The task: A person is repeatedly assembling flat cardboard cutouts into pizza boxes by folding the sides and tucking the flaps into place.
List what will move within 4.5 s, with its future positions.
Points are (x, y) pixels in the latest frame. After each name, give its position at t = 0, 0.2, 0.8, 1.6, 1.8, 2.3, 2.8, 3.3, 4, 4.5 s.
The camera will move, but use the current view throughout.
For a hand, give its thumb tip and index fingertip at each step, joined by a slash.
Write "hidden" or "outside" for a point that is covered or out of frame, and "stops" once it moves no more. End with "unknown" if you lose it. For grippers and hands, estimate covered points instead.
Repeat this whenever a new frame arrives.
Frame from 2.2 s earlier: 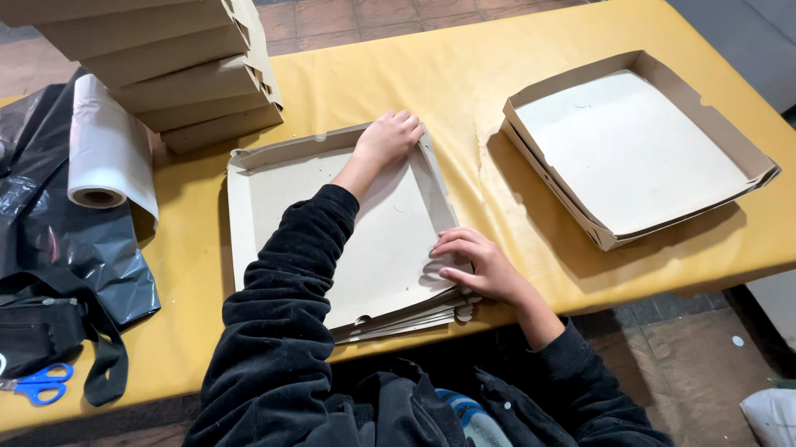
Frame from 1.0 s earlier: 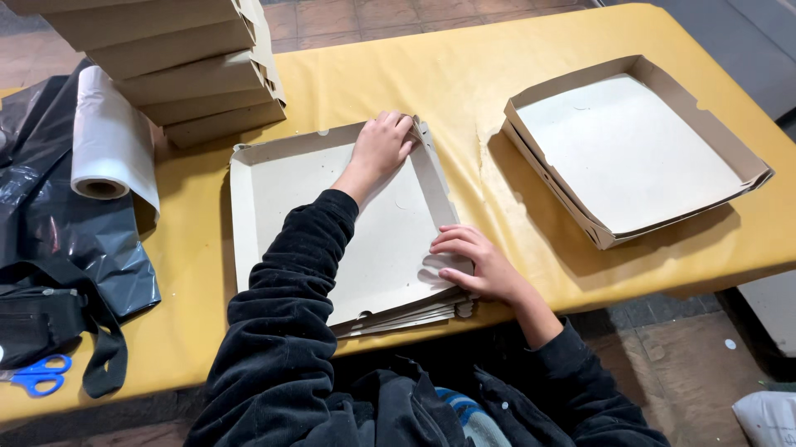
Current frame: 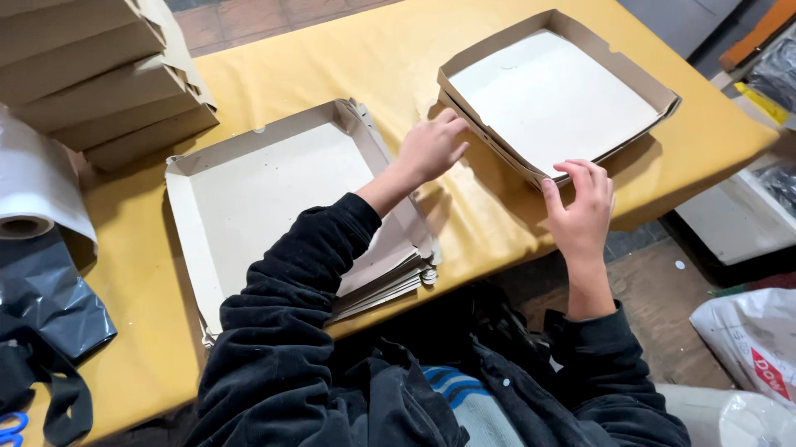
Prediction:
folded cardboard box tray: (556, 96) (560, 95) (565, 80) (479, 90) (432, 103) (284, 169) (277, 241) (273, 242) (253, 259) (242, 267)
left hand: (466, 147)/(466, 134) (509, 154)/(516, 146) (536, 132)/(530, 125) (466, 158)/(463, 135) (431, 171)/(430, 158) (370, 234)/(379, 227) (382, 269)/(383, 264) (401, 247)/(402, 241) (302, 283)/(304, 271) (218, 330)/(230, 327)
right hand: (544, 182)/(556, 168) (549, 190)/(563, 173) (556, 187)/(586, 163) (507, 188)/(547, 146) (469, 195)/(493, 152) (425, 211)/(430, 187) (412, 225)/(395, 200) (406, 237)/(399, 215) (385, 252)/(369, 240) (303, 321)/(290, 312)

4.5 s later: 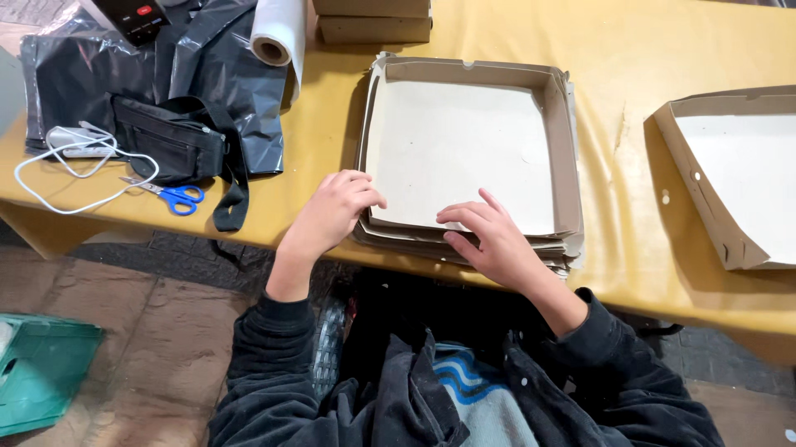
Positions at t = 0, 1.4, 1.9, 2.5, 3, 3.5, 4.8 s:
left hand: (366, 204)/(376, 209) (399, 70)/(402, 59) (399, 65)/(404, 68) (420, 66)/(404, 55) (530, 83)/(534, 78) (552, 78)/(553, 84) (555, 94)/(581, 63)
right hand: (444, 235)/(438, 221) (448, 266)/(433, 242) (449, 263)/(433, 237) (455, 268)/(441, 247) (536, 251)/(529, 239) (556, 242)/(559, 224) (622, 253)/(629, 231)

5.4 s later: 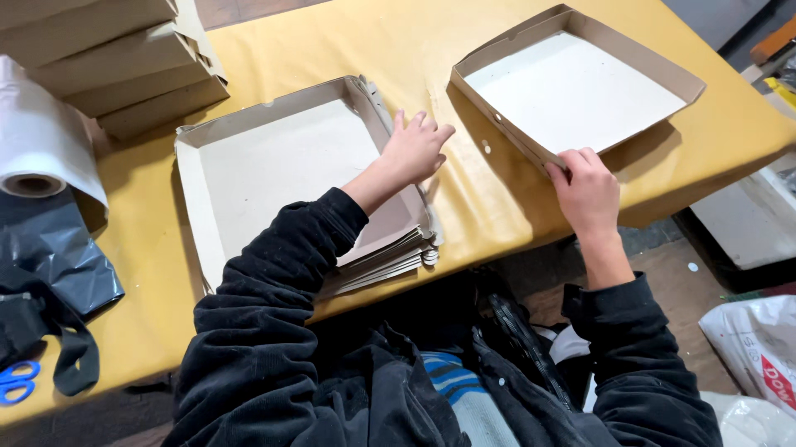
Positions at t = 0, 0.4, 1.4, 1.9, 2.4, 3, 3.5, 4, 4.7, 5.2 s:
folded cardboard box tray: (572, 89) (561, 79) (320, 153) (295, 187) (299, 188) (297, 198) stops
left hand: (442, 158)/(447, 134) (415, 169)/(417, 139) (234, 247)/(223, 243) (213, 305)/(231, 303) (238, 281)/(242, 279) (241, 312)/(236, 283) (377, 247)/(378, 233) (401, 236)/(403, 219) (394, 242)/(391, 228) (246, 209)/(241, 198)
right hand: (548, 167)/(558, 163) (543, 151)/(552, 153) (411, 215)/(407, 216) (407, 229)/(396, 209) (410, 224)/(401, 215) (413, 225)/(409, 218) (413, 226)/(410, 213) (413, 226)/(412, 220) (419, 227)/(416, 220) (403, 193)/(395, 174)

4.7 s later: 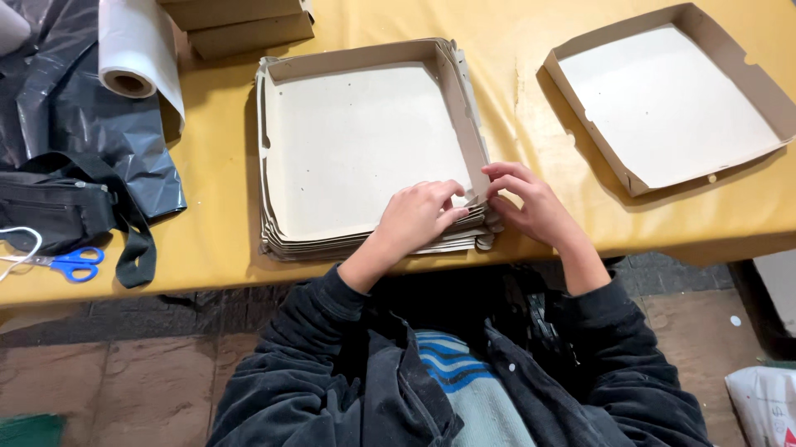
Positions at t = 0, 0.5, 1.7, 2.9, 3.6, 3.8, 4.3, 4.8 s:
left hand: (461, 211)/(461, 195) (322, 144)/(320, 133) (290, 75)/(286, 68) (291, 70)/(285, 63) (286, 80)/(275, 76) (296, 82)/(286, 60) (401, 109)/(407, 90) (438, 45)/(445, 38)
right hand: (488, 201)/(488, 193) (483, 163)/(479, 141) (452, 60)/(453, 46) (448, 57)/(447, 52) (447, 49)/(445, 41) (447, 48)/(441, 33) (456, 52)/(446, 42) (456, 105)/(454, 66)

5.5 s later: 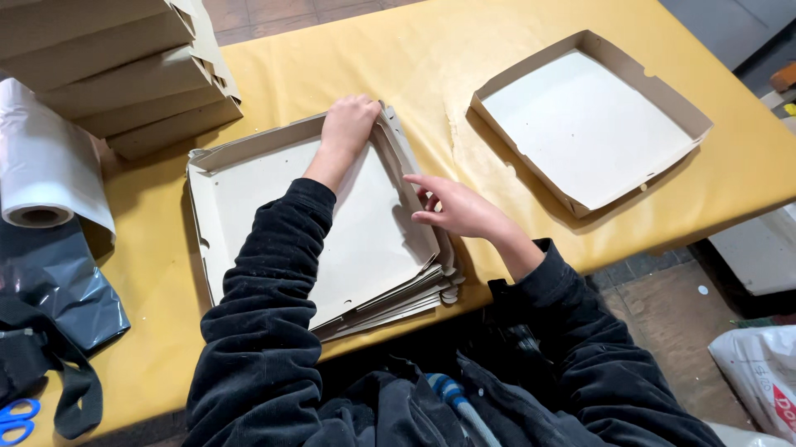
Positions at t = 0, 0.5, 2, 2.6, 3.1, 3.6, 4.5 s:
folded cardboard box tray: (587, 124) (587, 124) (587, 119) (466, 89) (303, 159) (297, 230) (296, 223)
left hand: (373, 112)/(371, 116) (366, 121)/(368, 115) (481, 188)/(491, 164) (368, 167)/(371, 135) (257, 269)/(240, 267) (262, 336)/(261, 326) (414, 263)/(413, 237)
right hand: (414, 217)/(407, 178) (415, 227)/(411, 191) (563, 197)/(573, 194) (503, 202)/(504, 201) (423, 238)/(421, 236) (415, 269)/(413, 264) (424, 250)/(421, 228)

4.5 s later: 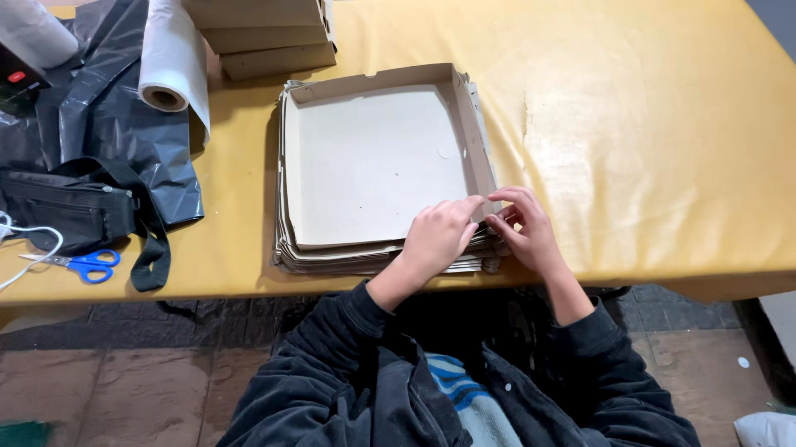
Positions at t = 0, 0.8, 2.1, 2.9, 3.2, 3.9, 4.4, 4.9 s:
folded cardboard box tray: (379, 159) (383, 165) (380, 164) (391, 170) stops
left hand: (475, 226)/(482, 200) (375, 215)/(380, 206) (320, 224)/(320, 217) (306, 98)/(307, 84) (301, 93)/(308, 85) (310, 94)/(308, 92) (308, 105)/(298, 86) (405, 90)/(407, 71)
right hand: (489, 215)/(491, 194) (490, 200)/(492, 187) (349, 272)/(340, 251) (442, 160)/(434, 148) (483, 73)/(479, 68) (460, 83)/(461, 72) (463, 92)/(464, 83) (454, 91)/(459, 82)

